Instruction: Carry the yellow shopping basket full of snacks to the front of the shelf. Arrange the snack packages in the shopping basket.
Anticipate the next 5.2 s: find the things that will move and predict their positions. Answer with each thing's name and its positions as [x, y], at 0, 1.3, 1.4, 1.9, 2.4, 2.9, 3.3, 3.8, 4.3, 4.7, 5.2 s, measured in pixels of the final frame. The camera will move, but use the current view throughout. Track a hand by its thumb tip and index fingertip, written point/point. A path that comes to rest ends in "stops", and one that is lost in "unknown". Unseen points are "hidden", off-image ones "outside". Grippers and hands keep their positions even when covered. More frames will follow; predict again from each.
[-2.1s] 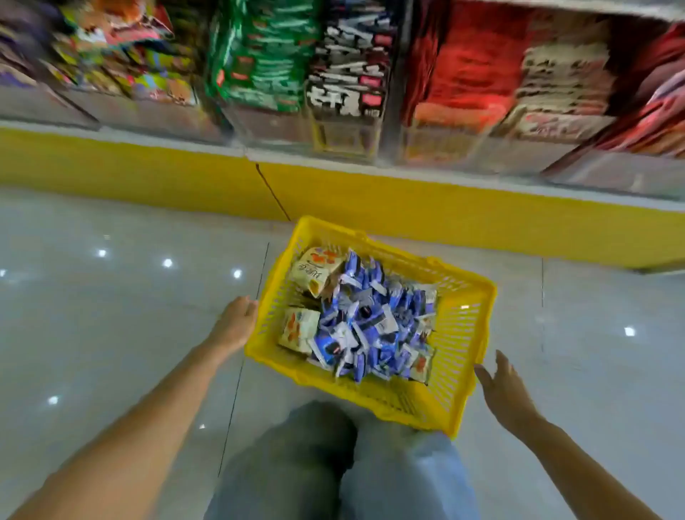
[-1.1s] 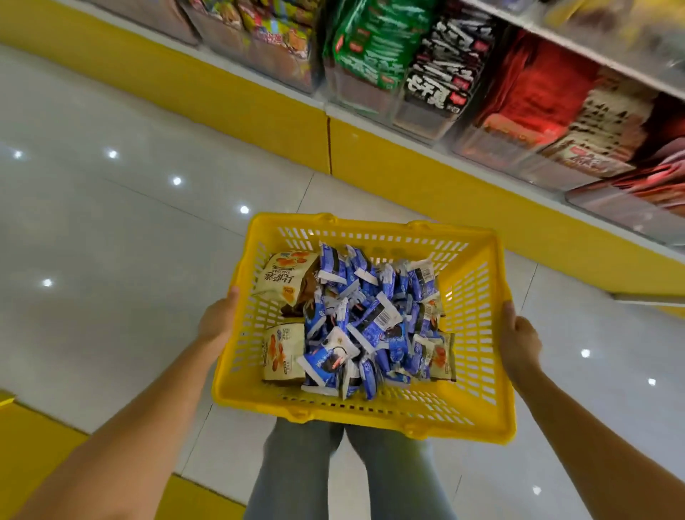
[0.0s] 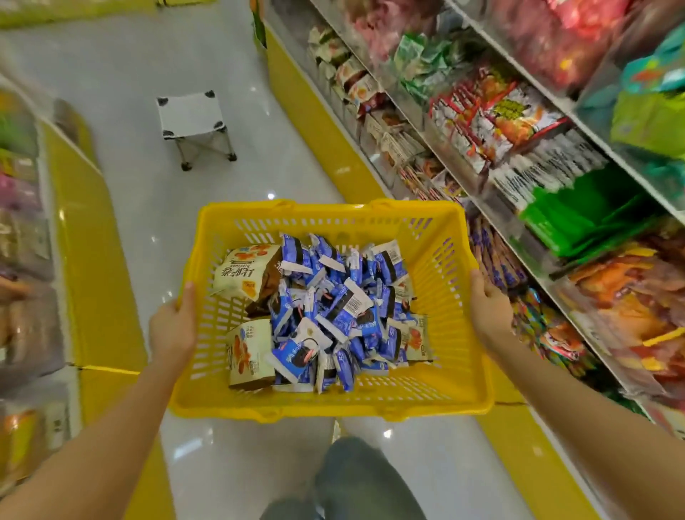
yellow shopping basket: [334, 311] [186, 19] [182, 9] outside outside outside outside [234, 30] [244, 75] [245, 89] [245, 90]
left hand: [186, 281]/[194, 309] [87, 12]/[100, 39] outside/[102, 31] outside outside outside outside outside/[221, 14] [232, 48]/[230, 58] [233, 59]/[228, 68] [229, 64]/[228, 60]
right hand: [475, 266]/[473, 301] outside/[269, 6] outside outside outside outside/[244, 5] [267, 11]/[254, 24] [265, 41]/[253, 51] [273, 88]/[263, 95] [276, 105]/[268, 113] [266, 107]/[276, 113]

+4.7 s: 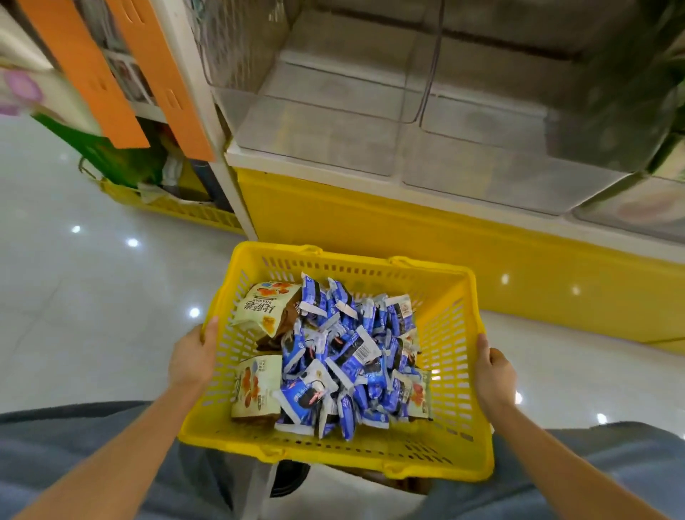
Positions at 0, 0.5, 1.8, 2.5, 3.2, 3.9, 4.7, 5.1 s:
blue and white cookie packet: hidden hidden [284, 351] [272, 346] [331, 295] hidden hidden hidden
blue and white cookie packet: hidden hidden hidden hidden hidden [334, 400] [308, 359] [310, 363]
left hand: [212, 315]/[215, 342] [220, 339]/[203, 330] [295, 342]/[283, 338] [279, 337]/[271, 329] [344, 292]/[336, 272] [341, 418]/[335, 375] [309, 347]/[302, 336] [313, 354]/[302, 348]
right hand: [484, 336]/[471, 365] [464, 360]/[488, 347] [392, 325]/[415, 317] [303, 361]/[331, 338] [396, 299]/[417, 281] [377, 381]/[388, 369] [323, 421]/[357, 360] [351, 421]/[354, 379]

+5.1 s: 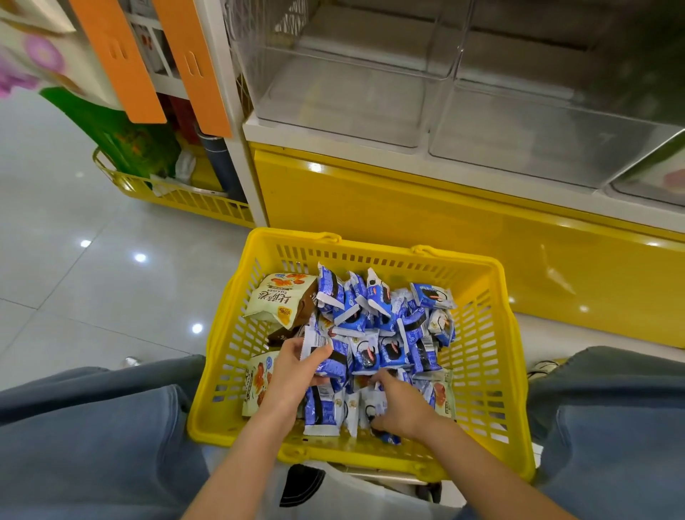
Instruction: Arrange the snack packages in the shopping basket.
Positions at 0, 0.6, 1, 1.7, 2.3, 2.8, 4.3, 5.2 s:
blue and white cookie packet: [326, 352] [380, 293] [379, 292] hidden hidden hidden hidden hidden
blue and white cookie packet: [377, 407] [444, 316] [432, 309] hidden hidden hidden hidden hidden
blue and white cookie packet: hidden hidden hidden [316, 343] [305, 330] [252, 347] [265, 334] hidden
left hand: [330, 342]/[317, 336] [395, 295]/[384, 287] [368, 279]/[370, 260] [220, 319]/[227, 336] [315, 326]/[318, 314] [255, 335]/[248, 325] [275, 323]/[263, 318] [314, 282]/[313, 264]
right hand: [370, 421]/[371, 377] [428, 324]/[442, 301] [423, 312]/[423, 296] [314, 347]/[325, 328] [312, 338]/[317, 321] [305, 409]/[316, 363] [323, 339]/[323, 330] [388, 320]/[382, 309]

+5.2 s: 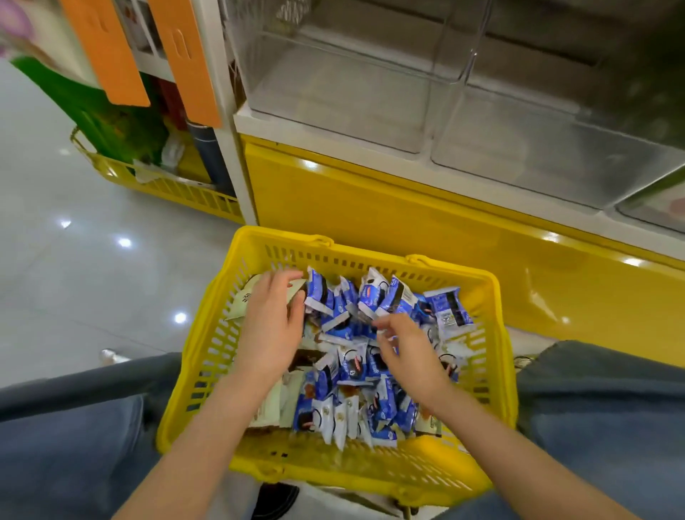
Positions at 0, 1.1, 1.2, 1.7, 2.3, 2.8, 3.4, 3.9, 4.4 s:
bunch of blue cookie packets: hidden [309, 366] [292, 354] [257, 346] [278, 355] [277, 354] [275, 353] [387, 273] [402, 283]
blue and white cookie packet: hidden hidden hidden hidden hidden [332, 416] [321, 404] [446, 281] [444, 306]
left hand: [302, 289]/[302, 270] [318, 379]/[315, 351] [298, 361]/[291, 339] [261, 334]/[252, 322] [293, 341]/[300, 339] [285, 345]/[280, 330] [284, 345]/[277, 333] [400, 270]/[377, 261] [387, 300]/[392, 287]
right hand: [378, 332]/[372, 319] [303, 338]/[294, 338] [319, 320]/[308, 317] [324, 366]/[328, 361] [286, 387]/[289, 380] [322, 418]/[346, 388] [315, 417]/[326, 392] [435, 280]/[461, 274] [424, 317]/[425, 308]

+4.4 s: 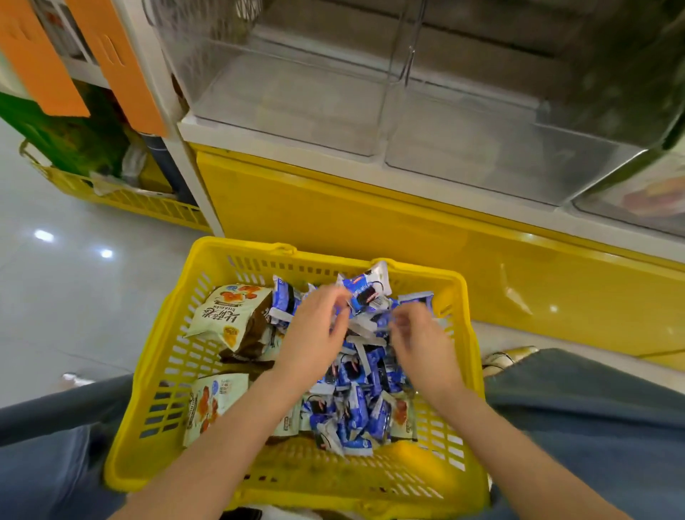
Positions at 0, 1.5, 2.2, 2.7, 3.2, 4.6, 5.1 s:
bunch of blue cookie packets: [366, 289] [356, 288] [356, 288] [356, 288] [356, 288] [356, 288] [350, 304]
bunch of blue cookie packets: hidden [275, 376] [249, 373] [274, 394] [271, 387] hidden hidden
left hand: [349, 308]/[354, 294] [290, 370]/[273, 352] [258, 361]/[243, 350] [294, 378]/[276, 370] [286, 372]/[258, 355] [296, 286]/[280, 272] [321, 294]/[297, 295]
right hand: [390, 322]/[390, 313] [304, 368]/[294, 361] [323, 379]/[322, 363] [286, 402]/[281, 390] [344, 424]/[357, 399] [363, 291]/[389, 263] [345, 301]/[367, 286]

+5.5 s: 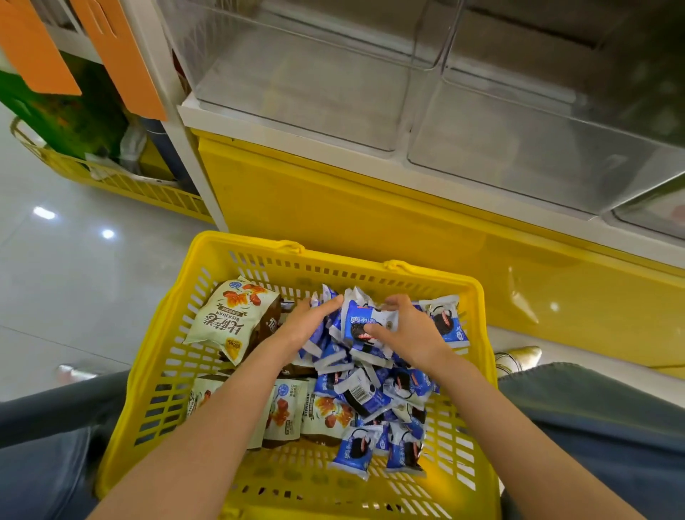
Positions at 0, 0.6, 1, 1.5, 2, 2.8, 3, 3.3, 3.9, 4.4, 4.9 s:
cream and brown snack bag: [232, 317] [232, 317] [232, 317] [232, 317] [232, 317] [232, 317] [229, 319] [221, 323] [137, 307] [100, 294] [94, 289]
cream and brown snack bag: [205, 399] [205, 399] [205, 399] [205, 399] [205, 399] [205, 399] [205, 399] [205, 399] [205, 399] [216, 401] [240, 315]
left hand: [344, 294]/[315, 295] [383, 446]/[379, 419] [321, 319]/[306, 295] [328, 300]/[317, 306] [346, 373]/[326, 348] [164, 306]/[158, 293] [168, 315]/[172, 321] [166, 315]/[167, 312] [154, 305]/[166, 286] [118, 293]/[129, 274] [110, 292]/[119, 275]
right hand: [364, 322]/[385, 296] [402, 443]/[399, 418] [347, 322]/[359, 284] [327, 328]/[341, 285] [353, 352]/[364, 324] [275, 318]/[298, 304] [242, 306]/[261, 318] [254, 305]/[261, 309] [244, 309]/[251, 290] [219, 401]/[238, 378] [245, 306]/[255, 300]

